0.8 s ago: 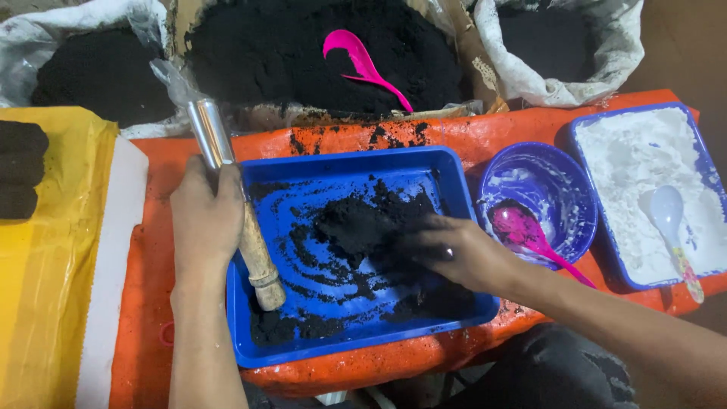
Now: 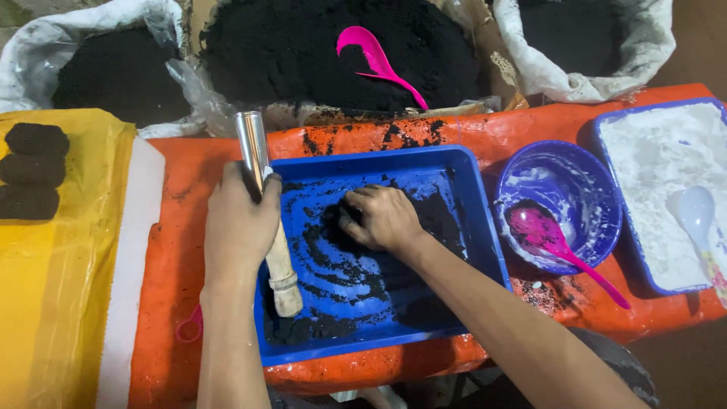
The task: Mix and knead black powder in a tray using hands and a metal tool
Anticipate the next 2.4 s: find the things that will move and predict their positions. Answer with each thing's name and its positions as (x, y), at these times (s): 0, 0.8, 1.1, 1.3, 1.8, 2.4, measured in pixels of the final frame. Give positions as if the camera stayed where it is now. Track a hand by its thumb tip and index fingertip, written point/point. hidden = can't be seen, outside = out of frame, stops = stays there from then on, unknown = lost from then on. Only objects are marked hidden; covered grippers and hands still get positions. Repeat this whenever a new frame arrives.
clump of damp black powder mixture: (386, 235) (403, 244) (409, 237) (412, 229) (424, 226) (412, 245)
left hand: (282, 182)/(263, 182) (409, 244)/(401, 207) (399, 244)/(392, 195) (395, 231)/(390, 196) (405, 220)/(391, 212) (388, 254)/(389, 233)
right hand: (342, 221)/(352, 206) (429, 227)/(428, 209) (434, 215)/(432, 202) (439, 207)/(437, 194) (461, 193)/(460, 175) (427, 251)/(418, 192)

